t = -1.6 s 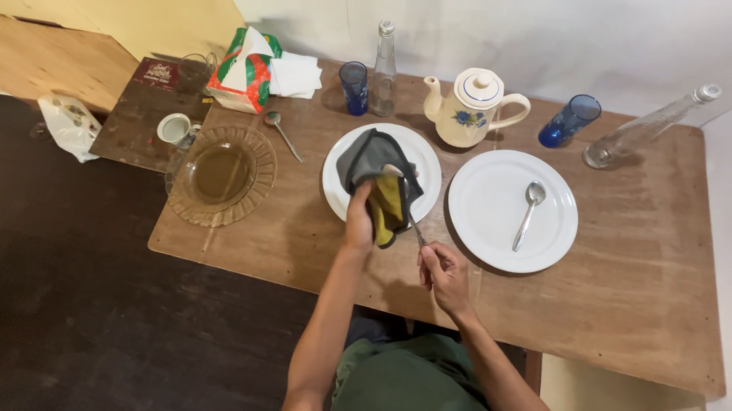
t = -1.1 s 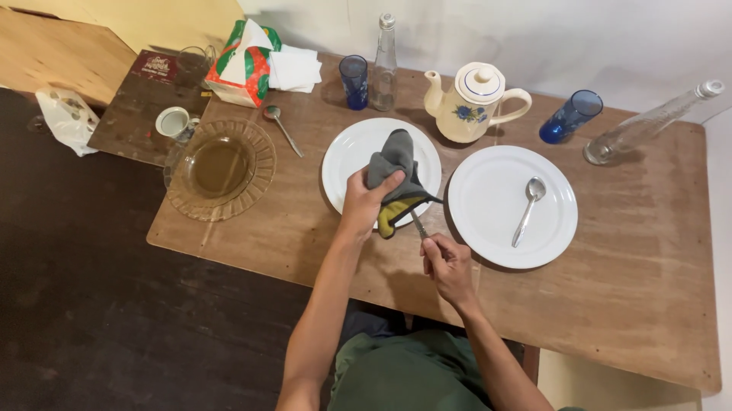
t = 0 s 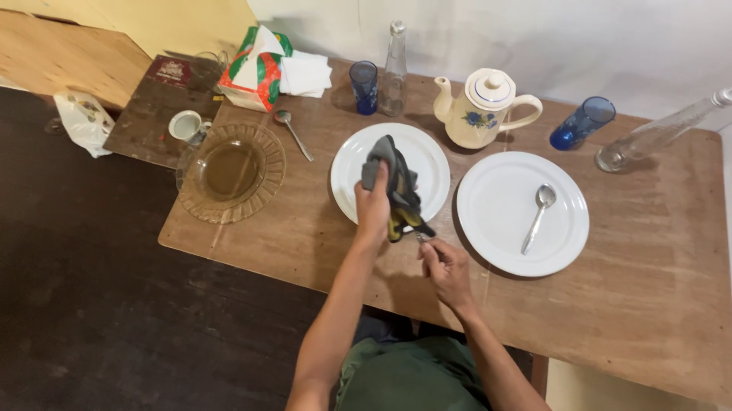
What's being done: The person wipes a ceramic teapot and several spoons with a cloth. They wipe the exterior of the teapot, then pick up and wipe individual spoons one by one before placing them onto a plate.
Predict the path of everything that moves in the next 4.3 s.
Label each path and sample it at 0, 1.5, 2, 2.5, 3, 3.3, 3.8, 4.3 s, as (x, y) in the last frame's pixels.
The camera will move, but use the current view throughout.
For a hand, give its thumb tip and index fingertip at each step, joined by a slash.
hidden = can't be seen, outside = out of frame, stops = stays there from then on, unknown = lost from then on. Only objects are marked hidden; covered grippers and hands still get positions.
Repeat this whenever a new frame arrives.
gray and yellow cloth: (397, 187) (415, 194) (383, 186) (370, 193) stops
metal spoon: (414, 226) (419, 197) (398, 224) (389, 223) stops
left hand: (387, 165)/(401, 169) (415, 186)/(413, 190) (374, 157)/(386, 162) (358, 159)/(372, 161) (355, 168)/(376, 172) (346, 168)/(367, 171) stops
right hand: (426, 245)/(422, 257) (417, 233)/(414, 245) (407, 245)/(409, 260) (404, 245)/(404, 260) (401, 242)/(399, 257) (436, 216)/(433, 198) unknown

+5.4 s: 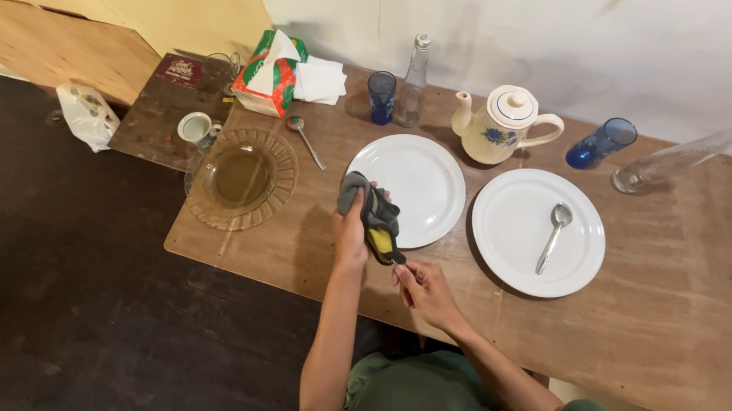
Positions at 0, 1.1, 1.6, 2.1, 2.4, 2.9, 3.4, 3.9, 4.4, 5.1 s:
gray and yellow cloth: (376, 215) (394, 226) (398, 223) (408, 225) (395, 220) (403, 224) (406, 233) (402, 223) (387, 215) (410, 235)
metal spoon: (388, 245) (398, 239) (401, 240) (408, 225) (398, 238) (403, 226) (405, 226) (401, 233) (395, 240) (410, 230)
left hand: (364, 189)/(376, 187) (398, 212)/(404, 211) (403, 213)/(407, 218) (411, 218)/(411, 223) (400, 213)/(401, 216) (405, 219)/(407, 221) (410, 226)/(409, 227) (405, 218)/(403, 219) (391, 211)/(393, 211) (412, 225)/(411, 229)
right hand: (401, 267)/(399, 284) (408, 259)/(407, 280) (410, 264)/(409, 285) (413, 254)/(409, 274) (407, 261)/(407, 283) (409, 253)/(408, 274) (412, 255)/(412, 278) (412, 260)/(413, 283) (405, 266)/(407, 289) (415, 259)/(415, 283)

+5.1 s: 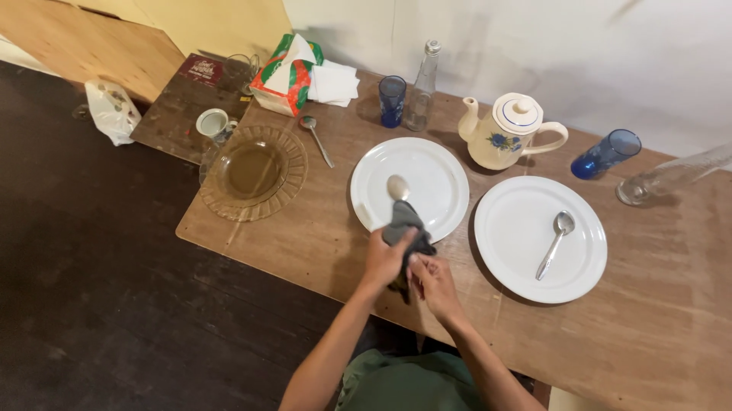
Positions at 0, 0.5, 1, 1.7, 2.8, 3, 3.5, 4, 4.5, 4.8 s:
gray and yellow cloth: (408, 234) (391, 220) (390, 211) (384, 224) (383, 221) (377, 222) (386, 221) (384, 220) (407, 230) (388, 216)
metal spoon: (408, 228) (396, 240) (398, 238) (397, 250) (394, 245) (395, 245) (397, 245) (394, 245) (408, 233) (398, 242)
left hand: (410, 224)/(409, 228) (400, 218)/(399, 218) (396, 205)/(400, 207) (383, 195)/(392, 204) (378, 195)/(384, 188) (370, 196)/(375, 184) (379, 199)/(390, 198) (375, 193)/(387, 195) (406, 213)/(408, 208) (380, 188)/(392, 190)
right hand: (412, 257)/(411, 281) (405, 264)/(406, 287) (407, 266)/(408, 288) (409, 278)/(418, 292) (402, 262)/(399, 270) (398, 264)/(393, 272) (404, 262)/(401, 276) (403, 262)/(399, 276) (414, 254)/(407, 266) (405, 257)/(401, 269)

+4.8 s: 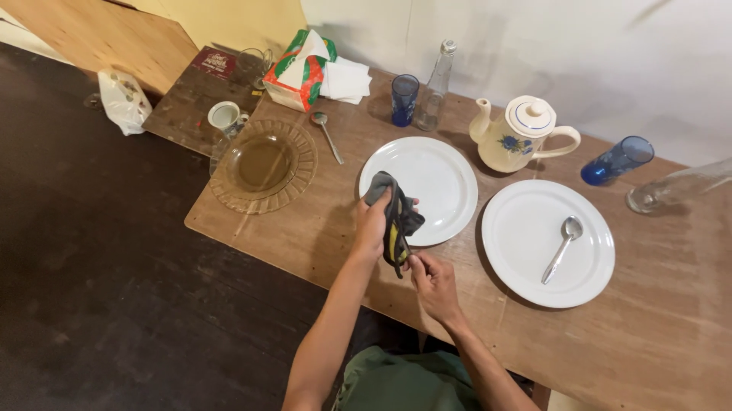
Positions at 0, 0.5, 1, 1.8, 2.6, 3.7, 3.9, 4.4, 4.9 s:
gray and yellow cloth: (397, 216) (402, 206) (419, 214) (412, 217) (416, 215) (390, 209) (398, 207) (400, 210) (383, 204)
metal spoon: (405, 242) (414, 228) (423, 214) (415, 223) (418, 222) (408, 234) (407, 237) (407, 236) (400, 240)
left hand: (390, 187)/(401, 190) (399, 187)/(407, 185) (418, 220)/(422, 217) (407, 213)/(408, 213) (412, 213)/(411, 215) (379, 189)/(387, 188) (394, 203)/(394, 193) (391, 198)/(394, 193) (368, 184)/(382, 187)
right hand: (412, 257)/(407, 269) (414, 258)/(411, 270) (422, 242)/(412, 238) (418, 248)/(410, 256) (420, 245)/(413, 252) (413, 258)/(407, 267) (415, 253)/(408, 265) (414, 252)/(407, 265) (410, 258)/(405, 270)

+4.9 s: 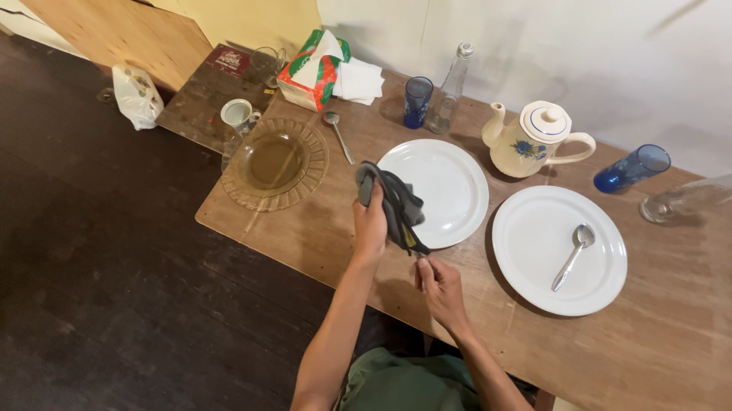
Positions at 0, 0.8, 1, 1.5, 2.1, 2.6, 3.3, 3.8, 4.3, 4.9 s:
gray and yellow cloth: (395, 205) (418, 217) (420, 225) (416, 220) (404, 208) (405, 207) (402, 217) (412, 216) (423, 222) (410, 211)
metal spoon: (411, 242) (414, 215) (417, 217) (413, 225) (407, 238) (411, 239) (413, 247) (414, 242) (418, 222) (411, 234)
left hand: (380, 184)/(393, 188) (417, 213)/(415, 219) (416, 214)/(415, 219) (414, 213)/(413, 218) (406, 207)/(405, 213) (402, 196)/(402, 199) (400, 198)/(402, 199) (405, 199)/(406, 194) (414, 205)/(413, 207) (402, 193)/(408, 194)
right hand: (420, 261)/(414, 272) (423, 247)/(417, 267) (423, 250)/(417, 269) (422, 255)/(417, 275) (414, 256)/(409, 278) (416, 257)/(411, 278) (421, 270)/(421, 286) (421, 263)/(417, 283) (422, 256)/(421, 278) (418, 267)/(419, 286)

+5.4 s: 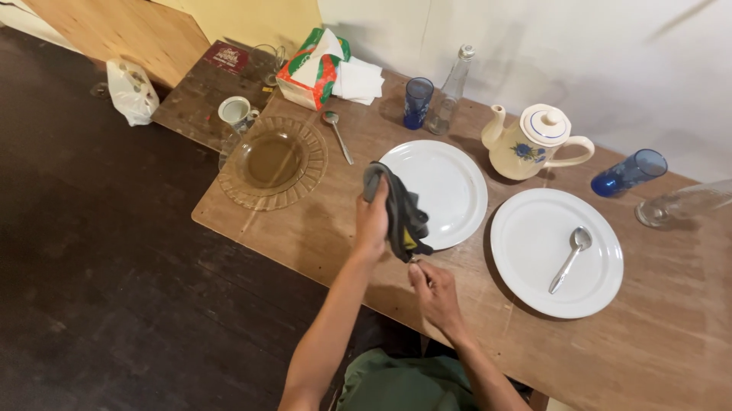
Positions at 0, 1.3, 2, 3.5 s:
gray and yellow cloth: (399, 210) (379, 211) (389, 183) (380, 125)
metal spoon: (406, 245) (381, 205) hidden (435, 188)
left hand: (385, 179)/(396, 185) (373, 189)/(377, 201) (373, 157)/(386, 166) (366, 99)/(371, 117)
right hand: (414, 265)/(417, 280) (393, 247)/(385, 261) (409, 238)/(410, 257) (428, 211)/(428, 212)

